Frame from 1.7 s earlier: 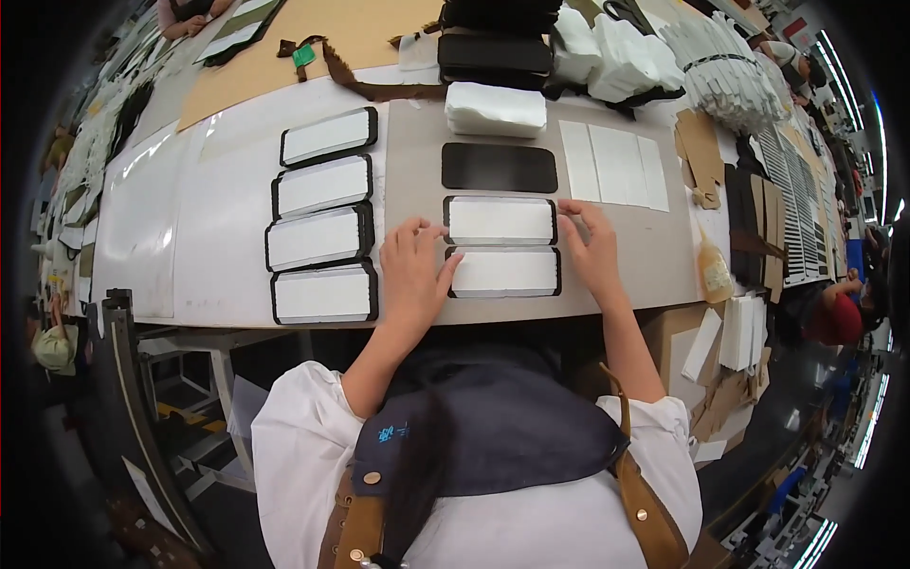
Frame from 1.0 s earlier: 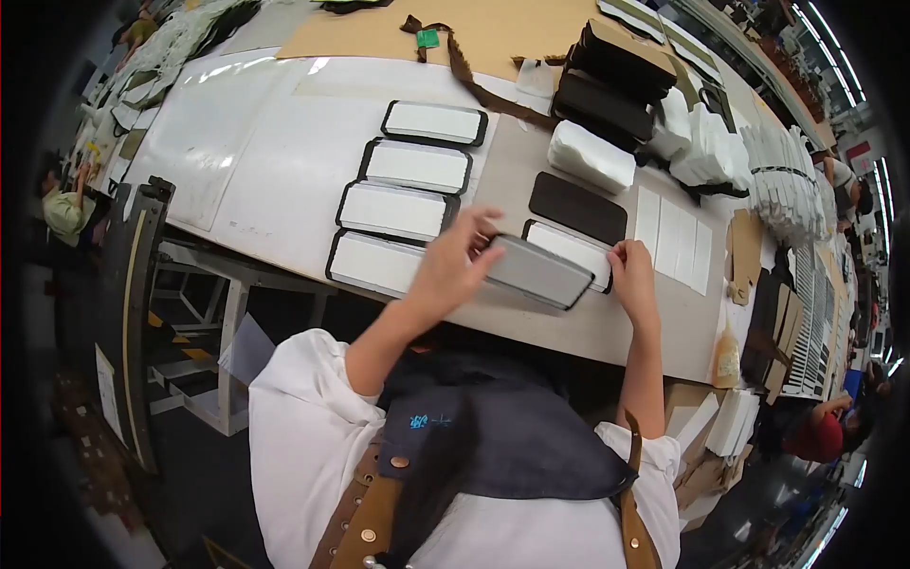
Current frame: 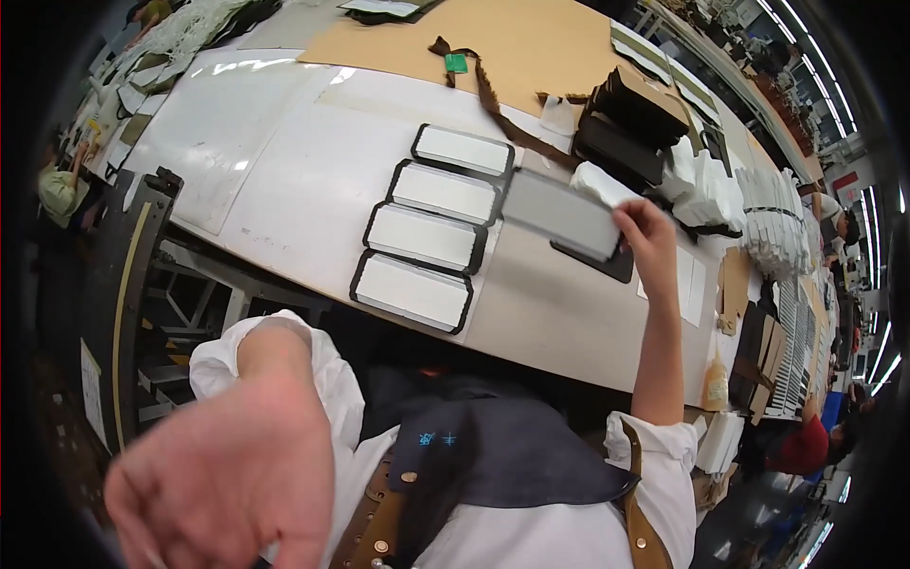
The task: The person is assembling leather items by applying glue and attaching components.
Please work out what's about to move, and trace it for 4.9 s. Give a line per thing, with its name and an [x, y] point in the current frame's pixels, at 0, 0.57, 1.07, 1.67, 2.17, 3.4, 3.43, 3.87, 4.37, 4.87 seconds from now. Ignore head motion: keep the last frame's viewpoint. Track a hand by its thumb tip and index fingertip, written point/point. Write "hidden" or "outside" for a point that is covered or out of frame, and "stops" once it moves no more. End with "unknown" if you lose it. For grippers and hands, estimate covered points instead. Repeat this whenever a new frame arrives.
black leather panel with white padding: [560, 215] [465, 149] stops
right hand: [610, 210]/[608, 209] [503, 136]/[507, 132] [515, 257]/[517, 233] [514, 307]/[512, 283] [516, 333]/[526, 301] [486, 335]/[491, 304] [478, 338]/[482, 307] [483, 337]/[493, 307] [489, 342]/[500, 312] [557, 337]/[568, 319]

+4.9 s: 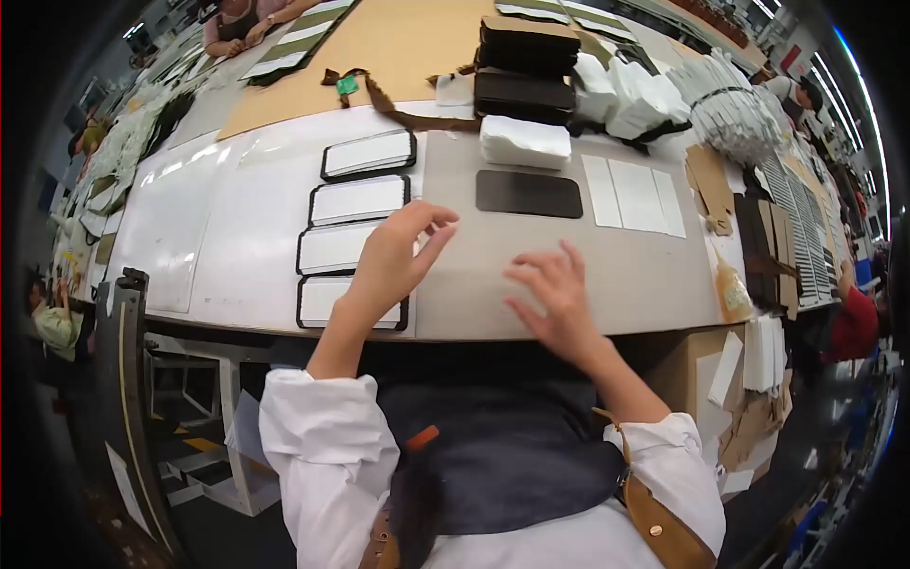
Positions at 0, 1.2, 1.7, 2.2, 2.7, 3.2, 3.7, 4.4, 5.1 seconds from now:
black rounded leather piece: [529, 195] [508, 191] [531, 272] [523, 265] [528, 258] [527, 310] [533, 308] stops
black rounded leather piece: hidden hidden [527, 193] [511, 196] [520, 187] [528, 255] stops
left hand: [442, 228]/[446, 218] [506, 365]/[518, 355] [487, 272]/[471, 228] [475, 267]/[468, 237] [476, 247]/[460, 211] [480, 331]/[504, 310] [502, 344]/[509, 306] [533, 284]/[500, 233] [533, 272]/[496, 227]
right hand: [515, 298]/[514, 274] [513, 187]/[516, 171] [534, 249]/[537, 241] [515, 218]/[521, 191] [535, 202]/[541, 197] [540, 333]/[543, 306] [554, 332]/[554, 287] [550, 292]/[561, 233] [561, 275]/[567, 230]

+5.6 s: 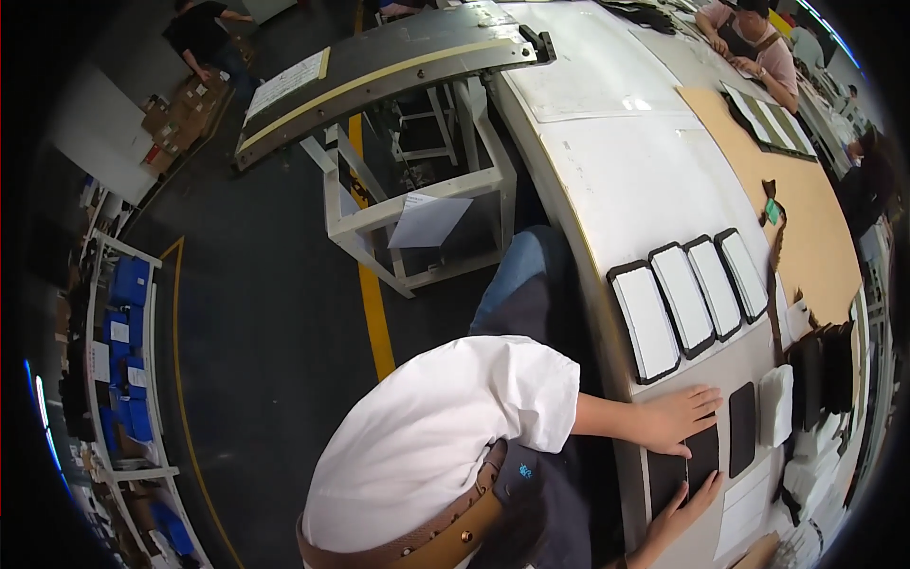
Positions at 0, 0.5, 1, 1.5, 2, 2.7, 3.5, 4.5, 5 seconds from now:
glue squeeze bottle: outside outside outside outside outside outside [716, 555] [707, 552] [703, 547]

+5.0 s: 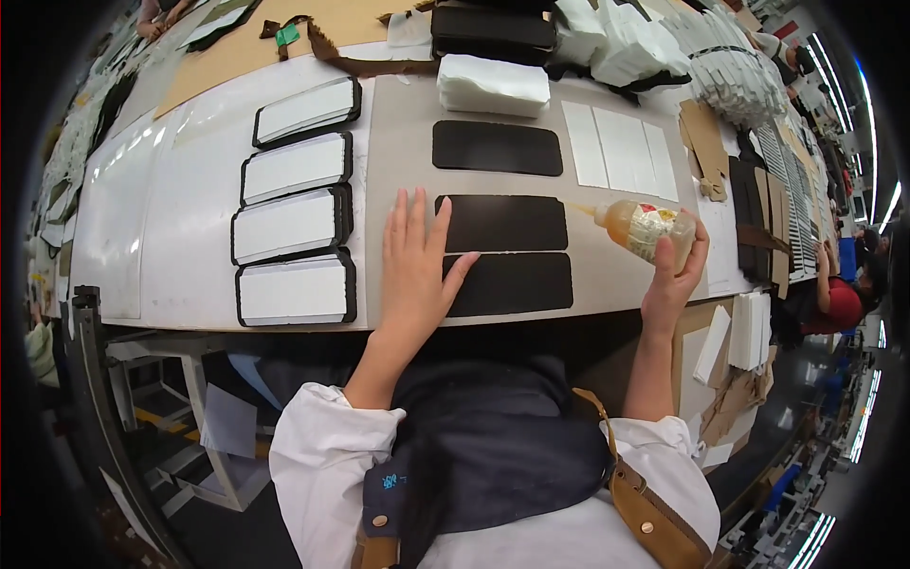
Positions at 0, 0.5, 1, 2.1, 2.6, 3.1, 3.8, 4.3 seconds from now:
glue squeeze bottle: [647, 232] [641, 237] [640, 239] [570, 242] [531, 226] [547, 147] [539, 157] [609, 163]
left hand: [472, 255]/[443, 201] [454, 247]/[445, 203] unknown
right hand: [662, 235]/[685, 210] [647, 244]/[681, 217] [642, 248]/[679, 219] [557, 263]/[611, 217] [521, 252]/[571, 191] [580, 131]/[565, 115] [561, 143]/[559, 114] [649, 154]/[602, 141]

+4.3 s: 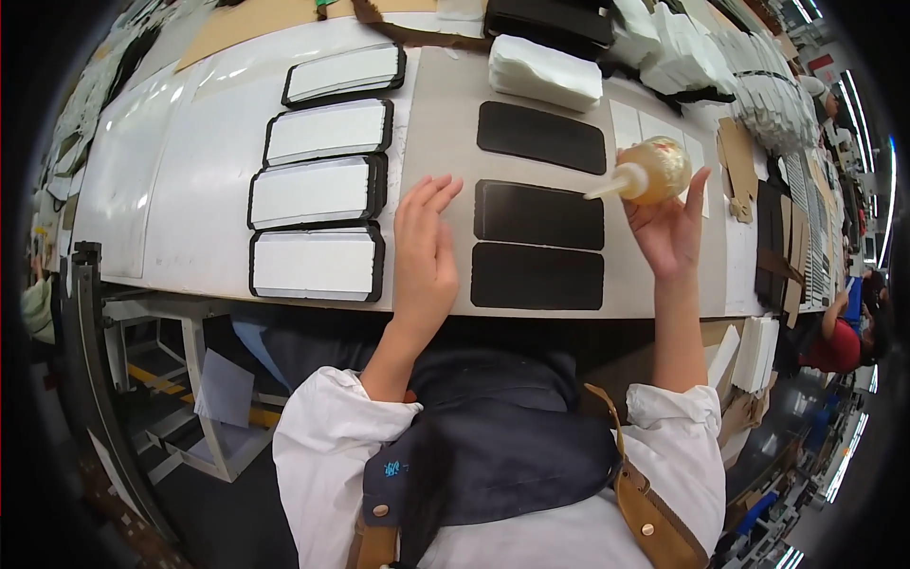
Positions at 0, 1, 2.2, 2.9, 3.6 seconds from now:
glue squeeze bottle: [653, 171] [683, 199] [664, 308] [587, 309] [682, 307]
right hand: [693, 168]/[646, 147] [706, 197]/[705, 172] [665, 324]/[705, 304] [555, 336]/[640, 303] [706, 325]/[716, 299]

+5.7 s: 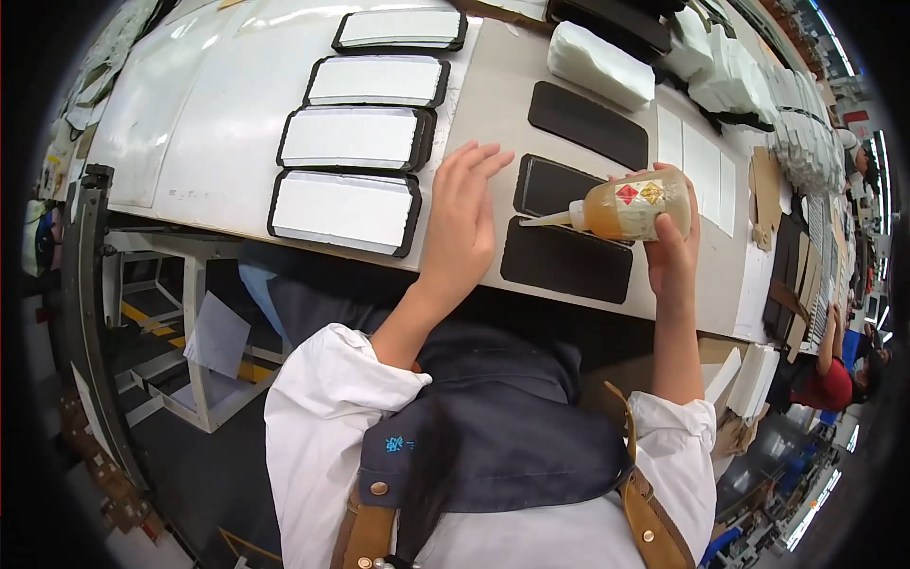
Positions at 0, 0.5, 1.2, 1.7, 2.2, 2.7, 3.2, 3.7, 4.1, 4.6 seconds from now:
glue squeeze bottle: [636, 206] [633, 248] [719, 253] [710, 273] [699, 328] [671, 366] [628, 362] [598, 349] [756, 314] [757, 310]
left hand: [479, 197]/[508, 157] [480, 192]/[506, 154] [472, 189]/[497, 154] stops
right hand: [658, 214]/[656, 163] [664, 263]/[641, 195] [749, 265]/[733, 223] [740, 281]/[722, 237] [725, 343]/[715, 310] [670, 385]/[706, 367] [615, 387]/[676, 360] [589, 385]/[656, 340] [765, 337]/[761, 318] [685, 145]/[696, 123]

